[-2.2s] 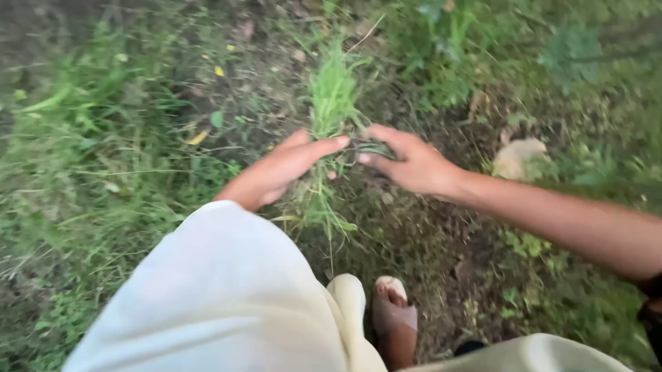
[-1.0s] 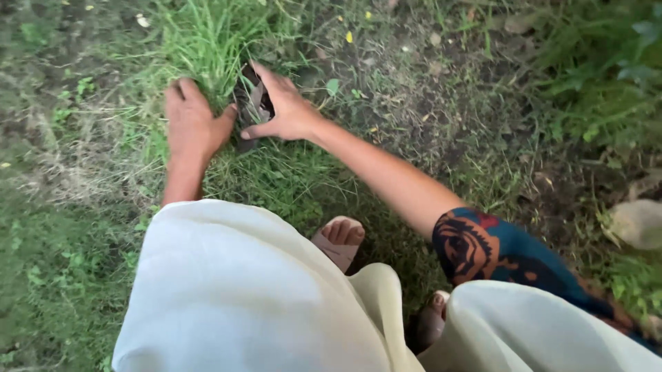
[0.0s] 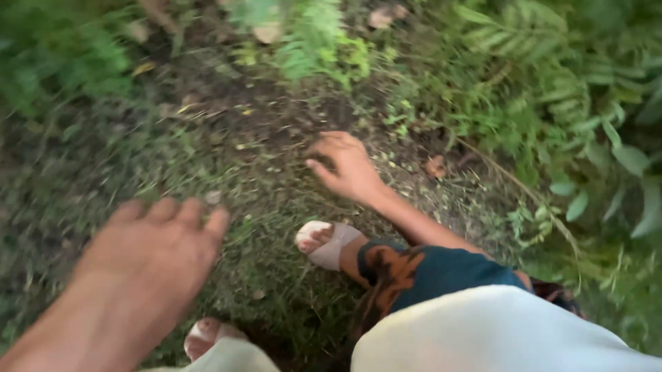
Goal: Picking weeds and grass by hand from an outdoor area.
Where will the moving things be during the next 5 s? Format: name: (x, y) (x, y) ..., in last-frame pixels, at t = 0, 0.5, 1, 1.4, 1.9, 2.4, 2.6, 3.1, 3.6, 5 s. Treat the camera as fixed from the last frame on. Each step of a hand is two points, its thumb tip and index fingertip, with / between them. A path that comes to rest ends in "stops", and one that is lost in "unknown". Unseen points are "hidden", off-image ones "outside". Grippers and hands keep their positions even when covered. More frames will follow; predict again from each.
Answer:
bunch of dry leaves and twigs: hidden hidden hidden hidden (438, 45) (425, 63) (420, 69) (391, 123) (357, 132) (366, 126)
left hand: (169, 270)/(205, 212) (397, 130)/(392, 112) (393, 129)/(387, 122) (394, 114)/(389, 106) (393, 122)/(389, 112) (384, 124)/(381, 114) (379, 123)/(378, 114) (383, 117)/(382, 114) (350, 122)/(351, 120) (363, 135)/(373, 117)
right hand: (311, 164)/(312, 153) (399, 79)/(410, 54) (392, 18)/(429, 9) (408, 48)/(418, 30) (387, 78)/(417, 42) (417, 70)/(419, 60) (411, 85)/(419, 74) (397, 139)/(403, 112) (355, 151)/(357, 115) (396, 100)/(391, 95)

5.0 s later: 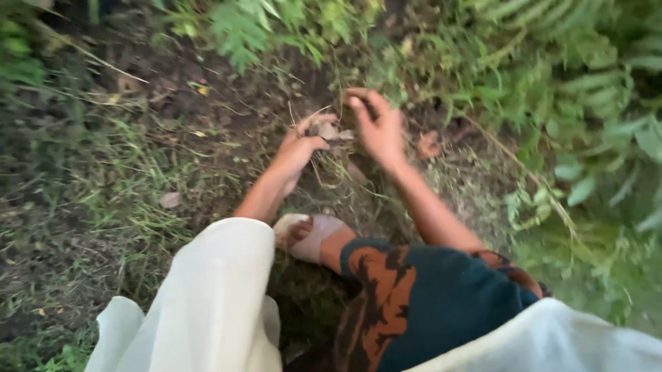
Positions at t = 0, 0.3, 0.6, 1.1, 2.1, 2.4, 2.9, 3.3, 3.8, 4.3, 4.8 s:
bunch of dry leaves and twigs: (327, 132) (324, 129) (312, 132) (311, 131) (303, 123) (292, 127) (297, 143) (155, 229) outside outside outside
left hand: (325, 144)/(333, 119) (332, 143)/(332, 138) (329, 140)/(325, 136) (328, 139)/(322, 137) (315, 133)/(308, 130) (301, 140)/(299, 130) (294, 153)/(291, 137) (129, 242)/(139, 220) outside outside outside
right hand: (353, 100)/(347, 91) (356, 125)/(344, 109) (413, 129)/(418, 120) (446, 133)/(462, 113) (367, 123)/(359, 104) (334, 119)/(316, 101) (319, 168)/(304, 143) (150, 253)/(141, 239) outside outside outside

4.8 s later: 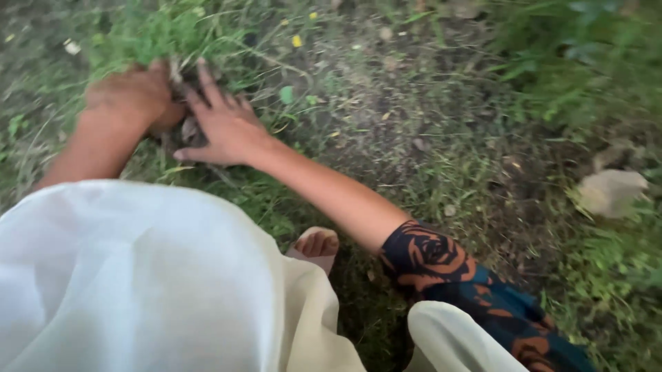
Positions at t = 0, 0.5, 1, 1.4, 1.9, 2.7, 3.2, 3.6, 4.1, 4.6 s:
bunch of dry leaves and twigs: (186, 109) (205, 97) (224, 86) stops
large pale dry leaf: (610, 192) (610, 192) (610, 192) (610, 192) (610, 192) (612, 172) (623, 140) (638, 146) (596, 125) hidden
left hand: (175, 106)/(154, 67) (225, 94)/(225, 53) (390, 144)/(389, 119) (510, 167)/(501, 157) (553, 187)/(541, 187) (559, 142)/(577, 114) (563, 118)/(581, 111) (548, 133)/(550, 119) (526, 165)/(527, 163) (511, 150)/(514, 145)
right hand: (180, 156)/(186, 77) (226, 125)/(248, 112) (502, 180)/(519, 175) (540, 179)/(550, 181) (589, 171)/(594, 170) (601, 167)/(639, 177) (585, 150)/(628, 133) (610, 154)/(648, 142) (574, 128)/(585, 123) (551, 129)/(571, 110)

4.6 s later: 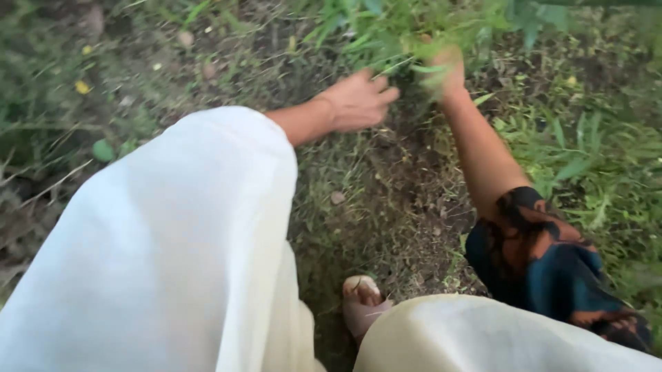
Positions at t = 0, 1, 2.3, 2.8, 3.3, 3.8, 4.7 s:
large pale dry leaf: hidden hidden (254, 173) (249, 163) (200, 142) (160, 186) outside
left hand: (364, 115)/(365, 108) (336, 130)/(332, 121) (247, 159)/(254, 162) (239, 152)/(242, 155) (191, 129)/(186, 137) (151, 172)/(155, 177) (20, 222)/(6, 211)
right hand: (413, 69)/(423, 42) (423, 70)/(421, 55) (345, 111)/(320, 80) (364, 150)/(360, 129) (309, 146)/(292, 141) (291, 148)/(273, 155) unknown

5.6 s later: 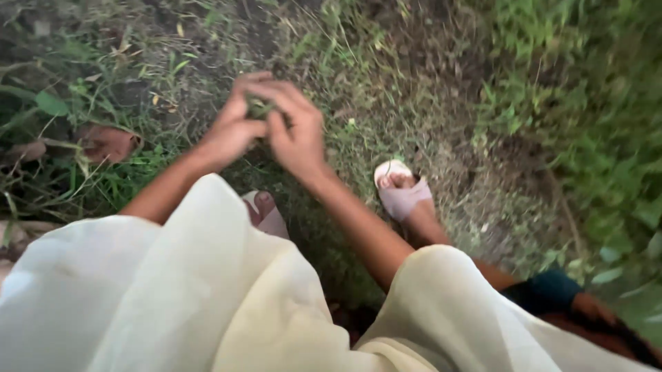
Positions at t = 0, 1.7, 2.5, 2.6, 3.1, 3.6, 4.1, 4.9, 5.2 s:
handful of thin weeds: (259, 106) (285, 130) (298, 100) (286, 97) (277, 102) (268, 99) (259, 92) (251, 68) (184, 57)
left hand: (268, 122)/(265, 77) (354, 95)/(345, 115) (304, 81)/(309, 102) (292, 74)/(299, 97) (269, 68)/(281, 84) (257, 70)/(270, 82) (247, 63)/(260, 73) (229, 29)/(256, 37) (122, 12)/(165, 9)
right hand: (277, 108)/(253, 83) (425, 212)/(399, 189) (398, 3)/(402, 6) (372, 28)/(372, 29) outside outside outside outside (105, 154)/(126, 153)

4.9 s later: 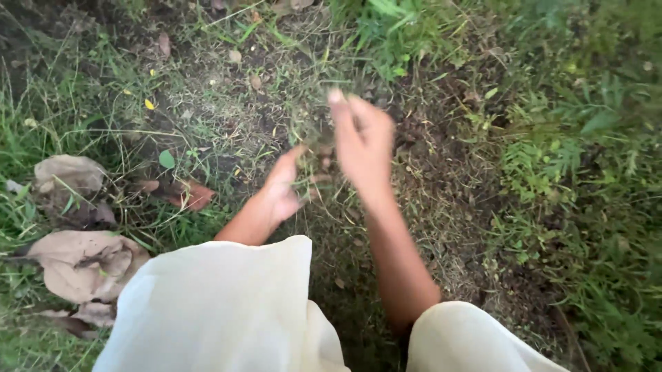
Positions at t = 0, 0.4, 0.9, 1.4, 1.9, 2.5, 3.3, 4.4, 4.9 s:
handful of thin weeds: (308, 167) (266, 151) (207, 157) (119, 251) (119, 251) hidden hidden hidden hidden
green grass sprig: hidden hidden hidden hidden hidden hidden hidden (262, 89) (245, 133)
left hand: (309, 143)/(325, 151) (253, 123)/(277, 126) (184, 134)/(204, 149) (120, 246)/(63, 188) outside (295, 135)/(286, 102) (263, 95)/(251, 60) (288, 39)/(310, 62) (266, 34)/(264, 53)
right hand: (341, 100)/(337, 127) (221, 206)/(229, 208) (244, 160)/(242, 146) (193, 152)/(191, 149) (189, 75)/(182, 59) (388, 115)/(403, 105) (269, 8)/outside (271, 70)/(275, 79) (262, 117)/(262, 123)

